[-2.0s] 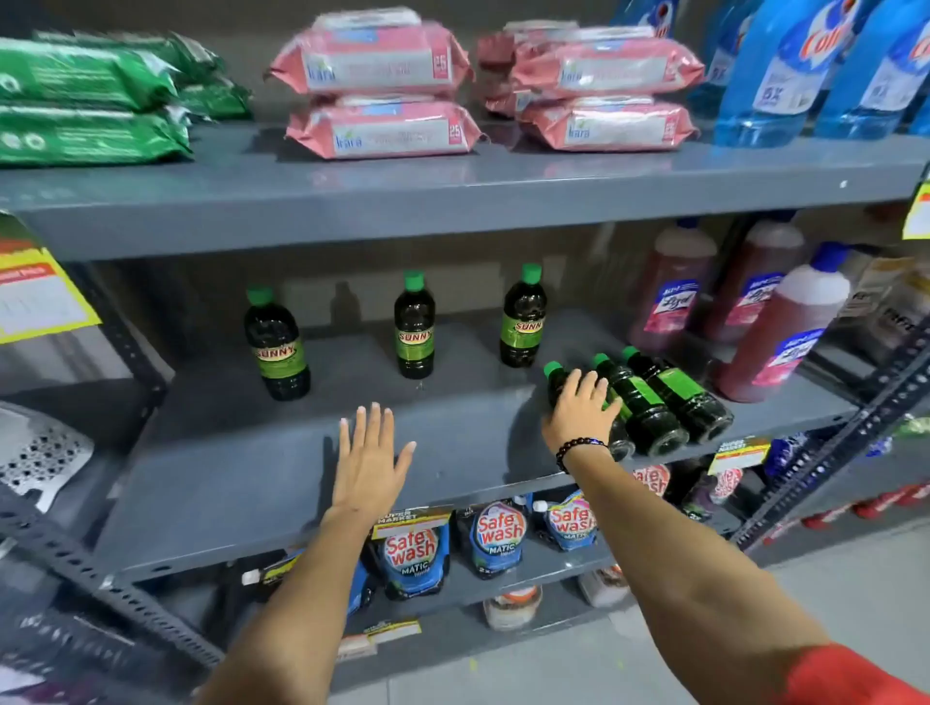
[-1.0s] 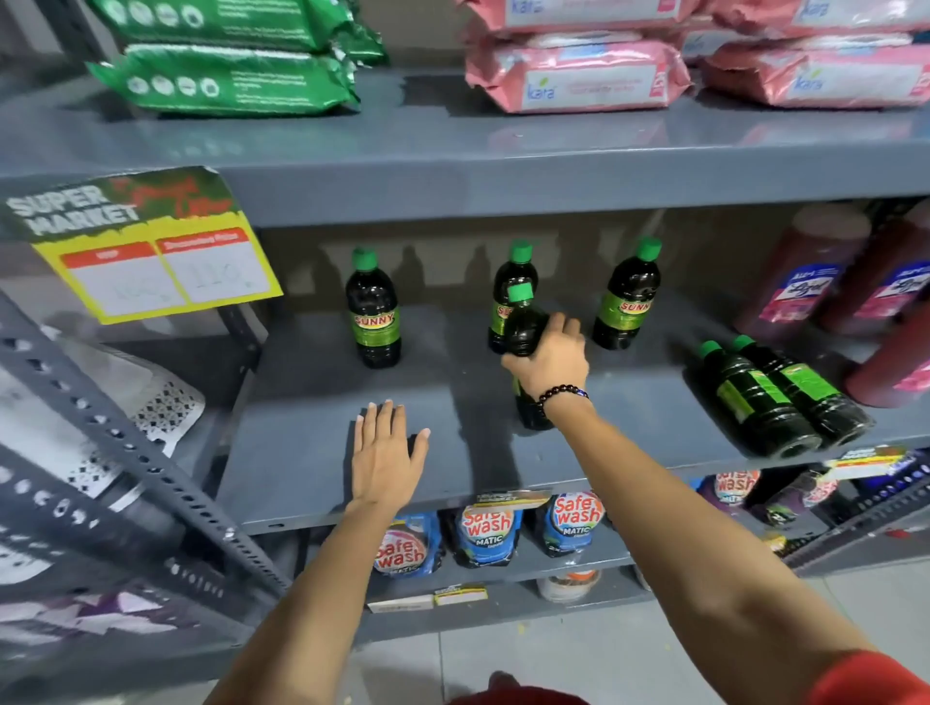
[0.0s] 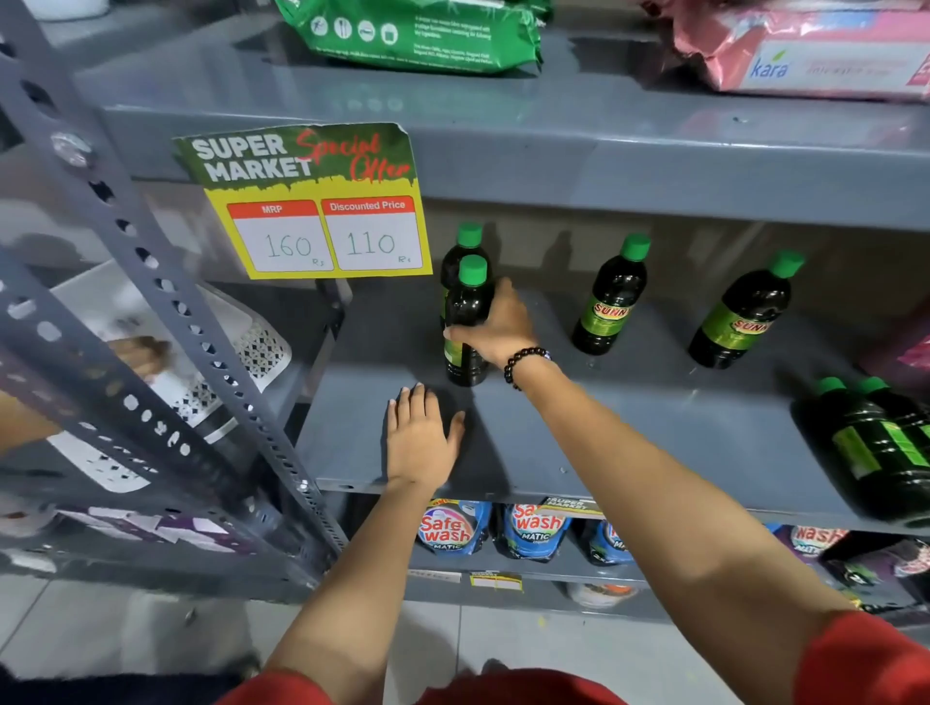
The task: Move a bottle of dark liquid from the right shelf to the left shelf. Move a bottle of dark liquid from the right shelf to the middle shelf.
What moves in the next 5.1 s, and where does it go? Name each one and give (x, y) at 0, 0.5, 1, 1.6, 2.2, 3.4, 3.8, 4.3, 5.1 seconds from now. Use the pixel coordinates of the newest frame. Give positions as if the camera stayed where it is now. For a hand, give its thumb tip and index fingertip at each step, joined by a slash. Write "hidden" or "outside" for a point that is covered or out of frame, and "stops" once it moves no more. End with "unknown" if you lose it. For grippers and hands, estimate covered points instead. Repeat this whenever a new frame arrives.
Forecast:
dark bottle with green cap: (869, 451) (869, 451) (869, 451) (869, 451) (869, 451) (630, 332) (616, 341) stops
left hand: (457, 413)/(426, 391) (456, 410)/(427, 388) (455, 411)/(426, 390) (455, 412)/(428, 392) (581, 425)/(556, 400) (570, 420)/(537, 408) (565, 424)/(535, 416) (560, 421)/(533, 406) (564, 419)/(538, 402)
right hand: (444, 334)/(482, 299) (464, 282)/(453, 258) (456, 286)/(448, 257) (458, 288)/(446, 254) (710, 343)/(721, 325) (632, 343)/(653, 319) (602, 323)/(630, 301) (643, 294)/(622, 268) (632, 280)/(649, 283)

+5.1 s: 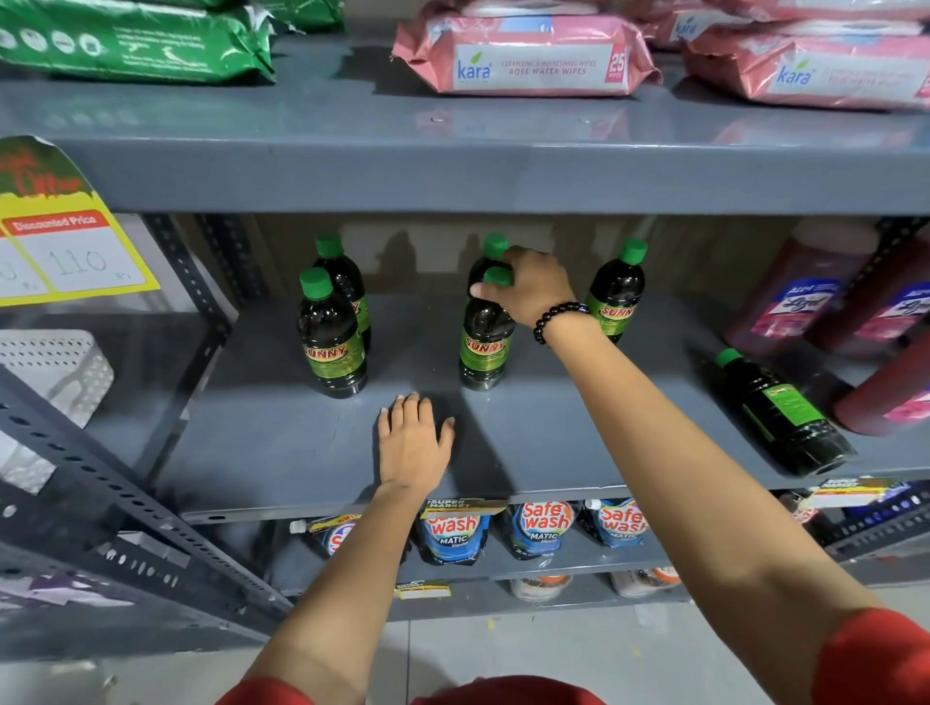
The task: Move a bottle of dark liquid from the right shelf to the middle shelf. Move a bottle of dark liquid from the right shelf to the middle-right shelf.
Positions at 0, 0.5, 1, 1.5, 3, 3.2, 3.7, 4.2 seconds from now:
dark bottle with green cap: (785, 413) (785, 413) (784, 408) (663, 331) (638, 335) stops
left hand: (446, 419)/(423, 406) (570, 427)/(545, 418) (587, 423)/(556, 419) (584, 422)/(555, 413) (582, 420)/(557, 399) stops
right hand: (479, 278)/(500, 279) (704, 360)/(732, 353) (738, 404)/(784, 373) (654, 337)/(674, 310) (653, 289)/(647, 271) (653, 292)/(635, 266) (661, 286)/(635, 263) (660, 287)/(633, 265)

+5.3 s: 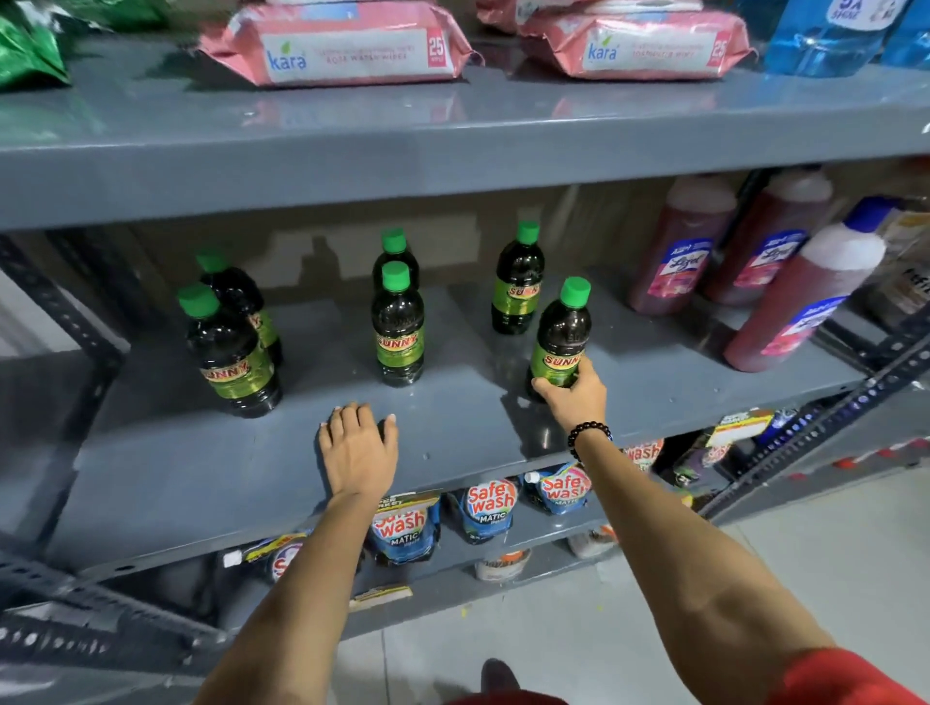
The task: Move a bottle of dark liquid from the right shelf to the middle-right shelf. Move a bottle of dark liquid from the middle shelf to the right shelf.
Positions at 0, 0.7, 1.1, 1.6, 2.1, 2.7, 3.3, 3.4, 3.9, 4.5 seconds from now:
dark bottle with green cap: (232, 358) (232, 358) (232, 358) (232, 358) (232, 358) (232, 358) (231, 351) (232, 352) (236, 381) (230, 439)
dark bottle with green cap: (398, 329) (398, 329) (398, 329) (401, 326) (420, 375) (426, 397) stops
dark bottle with green cap: (561, 342) (584, 371) stops
left hand: (389, 428)/(365, 429) (388, 429)/(365, 433) (358, 435)/(335, 432) (297, 447)/(275, 451) (295, 453)/(276, 455) (297, 458)/(274, 452) (192, 477)/(159, 473) (189, 474)/(163, 476) (176, 476)/(163, 475) (185, 472)/(156, 460)
right hand: (538, 381)/(558, 362) (556, 415)/(600, 399) (478, 403)/(498, 400) (370, 343)/(422, 326) (392, 395)/(426, 382) (390, 436)/(439, 435) (205, 400)/(254, 367) (195, 392)/(245, 356) (201, 416)/(246, 374) (186, 480)/(241, 411)

